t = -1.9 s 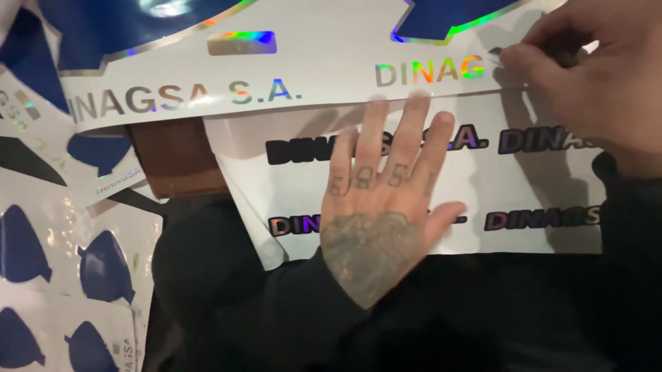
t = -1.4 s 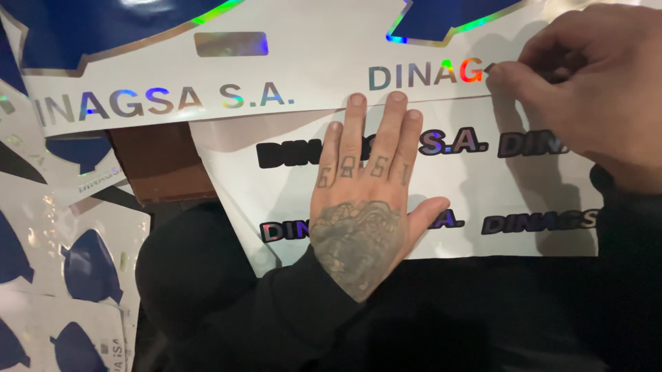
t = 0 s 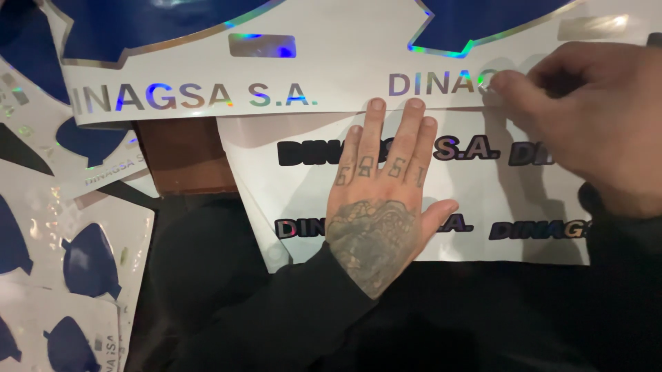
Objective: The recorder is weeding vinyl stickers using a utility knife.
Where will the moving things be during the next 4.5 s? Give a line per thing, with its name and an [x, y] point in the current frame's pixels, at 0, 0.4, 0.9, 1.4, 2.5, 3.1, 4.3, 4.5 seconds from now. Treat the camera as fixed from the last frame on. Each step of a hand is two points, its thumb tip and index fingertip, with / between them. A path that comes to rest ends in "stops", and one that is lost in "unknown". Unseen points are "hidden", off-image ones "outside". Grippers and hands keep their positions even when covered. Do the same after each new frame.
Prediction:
yellow utility knife: [538, 83] [581, 82] [496, 180] [446, 190] [449, 182] [446, 181] [468, 163] [476, 170]
holographic letter G: [488, 83] [539, 70] [425, 150] [396, 156] [399, 150] [396, 152] [393, 189] [393, 189]
left hand: [456, 205]/[428, 119] [455, 207]/[427, 120] [407, 246]/[370, 172] [416, 248]/[380, 171] [413, 247]/[381, 169] [420, 244]/[386, 164] [435, 237]/[396, 162] [438, 230]/[390, 156]
right hand: [509, 75]/[532, 90] [543, 74]/[554, 94] [469, 188]/[472, 160] [434, 191]/[440, 169] [435, 187]/[438, 163] [433, 186]/[432, 165] [466, 167]/[469, 149] [472, 170]/[476, 154]

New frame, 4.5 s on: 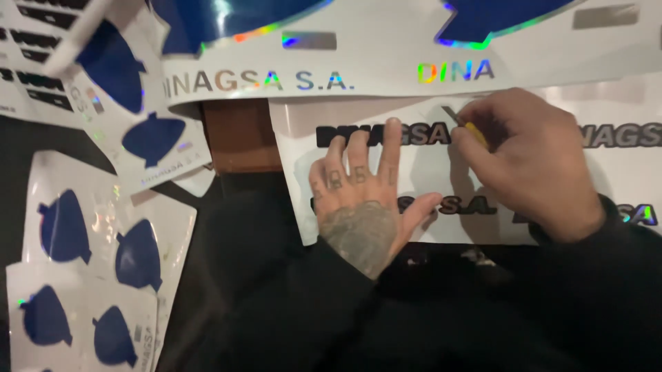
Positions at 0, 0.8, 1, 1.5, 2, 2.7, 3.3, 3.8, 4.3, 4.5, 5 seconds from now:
yellow utility knife: [472, 130] [525, 93] [523, 101] [521, 97] [505, 146] [433, 150] [425, 153] [431, 153] [532, 88] stops
holographic letter A: [484, 70] [484, 70] [484, 70] [475, 98] [452, 147] [379, 149] [370, 149] [389, 165] stops
left hand: [440, 192]/[394, 120] [406, 182]/[388, 120] [399, 183]/[386, 119] [396, 182]/[388, 118] [397, 192]/[387, 126] [414, 249]/[380, 176] [427, 230]/[388, 154] [433, 212]/[387, 144] [417, 190]/[385, 126] [414, 183]/[391, 109] [414, 182]/[386, 110]
right hand: [468, 129]/[471, 116] [502, 89]/[528, 88] [499, 94]/[524, 91] [495, 88]/[531, 97] [483, 155]/[499, 134] [437, 160]/[434, 138] [430, 160]/[428, 138] [432, 160]/[429, 141] [512, 82]/[523, 77] [509, 78]/[525, 81] [499, 79]/[525, 85]

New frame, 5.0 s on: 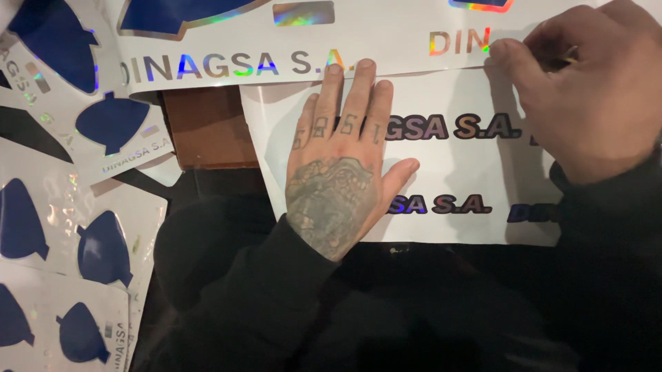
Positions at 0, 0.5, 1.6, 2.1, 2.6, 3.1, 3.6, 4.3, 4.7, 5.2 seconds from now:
yellow utility knife: [546, 56] [539, 54] [565, 55] [455, 172] [438, 169] [439, 168] [430, 165] [566, 52] [547, 45] [538, 47]
holographic letter N: [478, 40] [477, 46] [497, 51] [389, 148] [377, 137] [377, 135] [375, 133] [366, 138] stops
holographic letter I: [458, 42] [458, 42] [458, 42] [458, 42] [458, 42] [458, 42] [458, 42] [458, 42] [458, 42] [479, 50]
left hand: [414, 161]/[383, 80] [414, 163]/[383, 81] [410, 157]/[378, 81] [390, 216]/[352, 148] [392, 222]/[361, 157] [393, 221]/[360, 154] [419, 211]/[373, 128] [420, 191]/[377, 114] [448, 176]/[417, 85] [447, 175]/[417, 85]
right hand: [509, 44]/[538, 49] [503, 37]/[540, 50] [521, 48]/[551, 65] [446, 175]/[450, 153] [433, 168]/[437, 148] [432, 166]/[432, 147] [428, 169]/[426, 147] [541, 37]/[554, 37] [513, 35]/[541, 35] [504, 35]/[542, 42]

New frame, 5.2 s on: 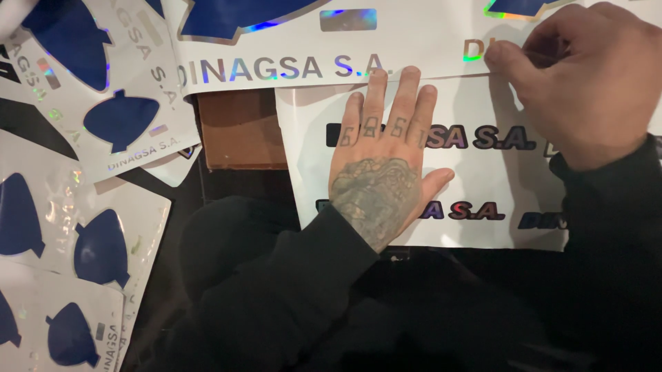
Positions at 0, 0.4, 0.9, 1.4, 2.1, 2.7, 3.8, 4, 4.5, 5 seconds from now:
yellow utility knife: [538, 54] [541, 93] [417, 150] [415, 148] [407, 148] [576, 67] [536, 77] [525, 93] [422, 166] [415, 171]
holographic letter I: [489, 51] [476, 74] [351, 133] [349, 123] [351, 123] hidden hidden hidden [370, 144] [370, 144]
holographic letter D: [473, 51] [473, 51] [473, 51] [473, 51] [473, 51] [473, 51] [476, 77] [459, 92] [360, 151] [354, 147]
left hand: [449, 173]/[425, 84] [446, 188]/[413, 98] [392, 214]/[354, 145] [393, 213]/[355, 140] [401, 207]/[361, 131] [411, 202]/[364, 134] [425, 188]/[394, 106] [424, 201]/[396, 114] [377, 232]/[335, 164] [380, 228]/[351, 156]
right hand: [506, 41]/[542, 49] [496, 80]/[521, 82] [410, 155]/[412, 129] [407, 149]/[409, 126] [398, 150]/[401, 129] [551, 57]/[562, 44] [485, 62]/[522, 68] [482, 78]/[512, 84] [421, 170]/[418, 148] [414, 171]/[408, 150]

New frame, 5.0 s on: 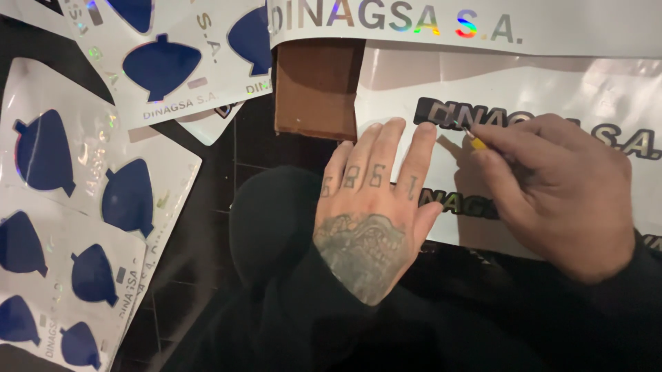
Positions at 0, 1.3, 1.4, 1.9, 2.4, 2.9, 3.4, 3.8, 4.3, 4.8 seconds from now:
yellow utility knife: [488, 151] [484, 151] [485, 151] [485, 149] [483, 151] [510, 140] [506, 133] [500, 131] [494, 129] [510, 135]
holographic letter D: [440, 114] [435, 113] [436, 113] [434, 113] [434, 113] [436, 114] [436, 114] [436, 114] [438, 115] [454, 114]
left hand: [437, 208]/[427, 124] [442, 207]/[416, 132] [442, 207]/[417, 133] [442, 205]/[416, 130] [440, 206]/[416, 129] [440, 205]/[414, 130] [440, 209]/[413, 138] [439, 207]/[413, 137] [437, 210]/[424, 136] [441, 210]/[425, 141]
right hand: [487, 151]/[485, 126] [479, 154]/[486, 134] [479, 155]/[487, 133] [482, 155]/[490, 133] [478, 159]/[489, 132] [501, 144]/[510, 123] [484, 125]/[492, 117] [465, 117]/[490, 119] [462, 115]/[492, 122] [493, 138]/[505, 124]

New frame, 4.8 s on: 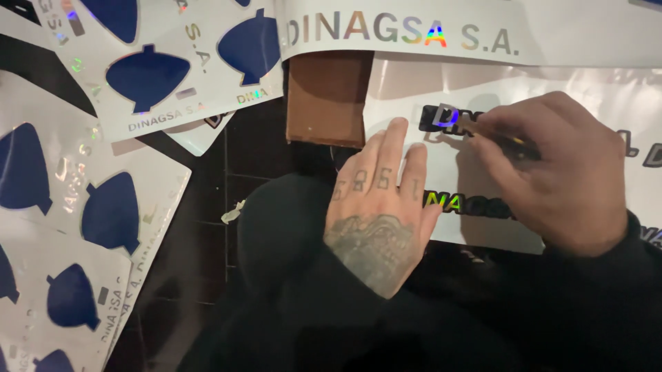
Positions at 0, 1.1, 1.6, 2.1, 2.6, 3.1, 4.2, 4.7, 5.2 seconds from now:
yellow utility knife: [499, 135] [489, 139] [483, 136] [481, 134] [495, 137] [628, 132] outside outside hidden
holographic letter D: [446, 117] [438, 119] [436, 120] [439, 119] [444, 132] stops
white sheet with black-outlined DINAGSA lettering: [595, 95] [595, 95] [595, 95] [595, 95] [595, 95] [595, 95] [632, 155] [551, 140] [544, 118]
left hand: [438, 208]/[421, 143] [444, 206]/[422, 144] [449, 204]/[425, 117] [451, 202]/[421, 117] [458, 193]/[422, 103] [475, 195]/[435, 110] [449, 138]/[516, 81] [399, 197]/[419, 113] [320, 137]/[321, 34]
right hand: [482, 138]/[494, 126] [474, 139]/[483, 120] [471, 141]/[477, 121] [472, 141]/[478, 121] [488, 131]/[492, 126] [604, 143]/[617, 134] outside [641, 192]/outside outside

